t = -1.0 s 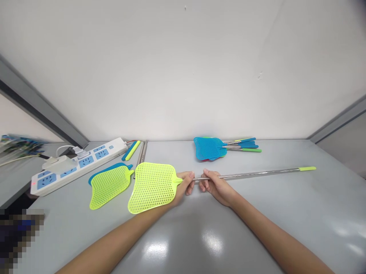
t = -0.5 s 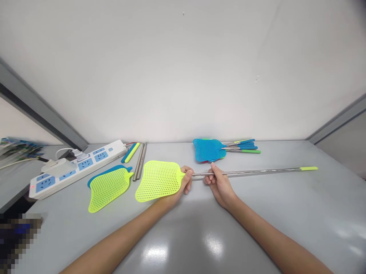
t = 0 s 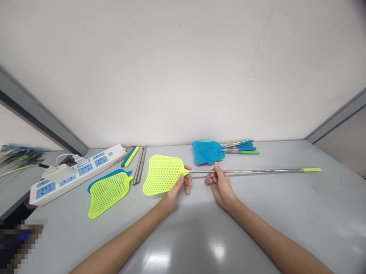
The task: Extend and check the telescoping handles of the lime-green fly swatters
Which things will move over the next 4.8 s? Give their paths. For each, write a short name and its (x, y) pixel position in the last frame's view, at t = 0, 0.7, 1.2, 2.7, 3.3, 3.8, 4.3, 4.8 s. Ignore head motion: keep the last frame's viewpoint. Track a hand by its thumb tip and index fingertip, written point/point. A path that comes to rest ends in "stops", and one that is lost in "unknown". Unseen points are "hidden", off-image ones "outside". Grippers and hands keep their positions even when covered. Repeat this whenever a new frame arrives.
lime-green fly swatter with telescoping handle: (165, 174) (166, 171) (166, 174) (170, 169) stops
left hand: (182, 173)/(192, 172) (188, 173)/(192, 187) (190, 177)/(195, 197) (184, 170)/(193, 185) (174, 169)/(181, 180) (175, 169)/(180, 181) (175, 170)/(180, 182) (177, 170)/(183, 183)
right hand: (217, 164)/(215, 177) (215, 164)/(211, 180) (214, 166)/(210, 185) (215, 163)/(219, 176) (218, 163)/(221, 177) (217, 165)/(223, 179) (217, 164)/(221, 178) (216, 164)/(219, 178)

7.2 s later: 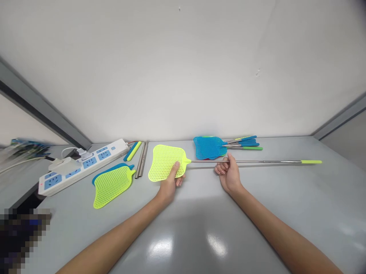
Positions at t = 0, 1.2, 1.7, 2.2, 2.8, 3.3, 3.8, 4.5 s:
lime-green fly swatter with telescoping handle: (169, 163) (170, 163) (169, 161) (168, 160) (168, 160) (167, 162) (161, 160) (141, 167)
left hand: (179, 163)/(182, 173) (183, 164)/(185, 174) (181, 162)/(190, 174) (181, 161)/(189, 163) (180, 161)/(188, 168) (179, 162)/(186, 172) (174, 159)/(182, 172) (183, 167)/(183, 177)
right hand: (230, 153)/(230, 168) (236, 152)/(235, 162) (235, 151)/(234, 162) (235, 151)/(233, 162) (233, 153)/(232, 166) (231, 153)/(229, 168) (224, 154)/(219, 171) (205, 170)/(208, 184)

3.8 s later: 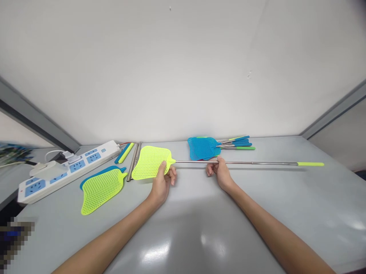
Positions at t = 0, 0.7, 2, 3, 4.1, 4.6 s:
lime-green fly swatter with telescoping handle: (154, 162) (132, 170) (118, 198) (116, 195) (123, 194) (123, 194)
left hand: (167, 161)/(175, 174) (176, 169)/(176, 179) (190, 179)/(186, 194) (187, 176)/(188, 192) (189, 174)/(191, 186) (189, 175)/(190, 187)
right hand: (218, 155)/(212, 172) (198, 171)/(201, 186) (197, 170)/(196, 193) (200, 167)/(197, 188) (201, 167)/(198, 181) (200, 166)/(198, 182)

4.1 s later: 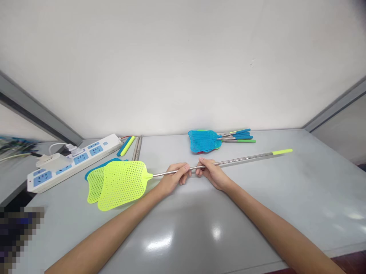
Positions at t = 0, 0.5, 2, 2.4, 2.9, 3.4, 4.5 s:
lime-green fly swatter with telescoping handle: (125, 183) (125, 183) (123, 184) (124, 185) (119, 181) (117, 203) (117, 202)
left hand: (189, 165)/(191, 177) (189, 166)/(190, 178) (188, 167)/(190, 182) (188, 167)/(190, 182) (185, 169)/(189, 183) (188, 172)/(197, 191) (190, 171)/(196, 190)
right hand: (200, 158)/(198, 172) (200, 158)/(198, 173) (198, 160)/(197, 174) (198, 160)/(196, 173) (199, 164)/(196, 180) (198, 165)/(201, 184) (193, 167)/(199, 185)

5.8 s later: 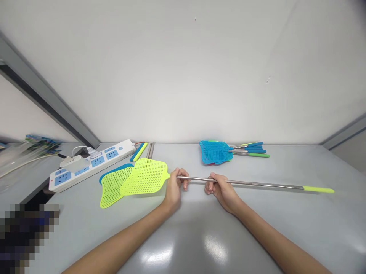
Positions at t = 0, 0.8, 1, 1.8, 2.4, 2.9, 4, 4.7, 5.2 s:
lime-green fly swatter with telescoping handle: (147, 177) (149, 185) (151, 187) (151, 180) (155, 177) (154, 181) (159, 192) (159, 190) (159, 185)
left hand: (178, 169)/(188, 181) (188, 175)/(194, 195) (191, 177)/(196, 198) (195, 175)/(198, 190) (181, 168)/(190, 183) (186, 174)/(183, 191) unknown
right hand: (212, 173)/(212, 190) (216, 177)/(221, 201) (215, 178)/(218, 204) (211, 176)/(212, 195) (213, 175)/(214, 194) (212, 178)/(217, 202) (210, 180)/(209, 205) (209, 177)/(207, 198) (210, 176)/(214, 195)

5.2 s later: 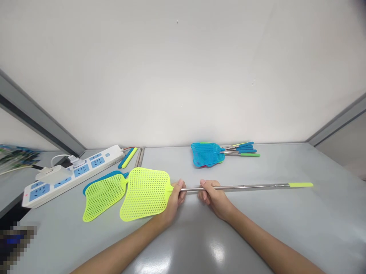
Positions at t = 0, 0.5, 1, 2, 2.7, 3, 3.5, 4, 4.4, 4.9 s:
lime-green fly swatter with telescoping handle: (148, 193) (157, 180) (169, 161) (166, 176) (170, 181) (171, 177) (172, 174) stops
right hand: (201, 180)/(206, 200) (210, 174)/(214, 192) (212, 173)/(215, 191) (213, 171)/(217, 190) (211, 172)/(214, 197) (210, 172)/(213, 195) (210, 172)/(215, 193) stops

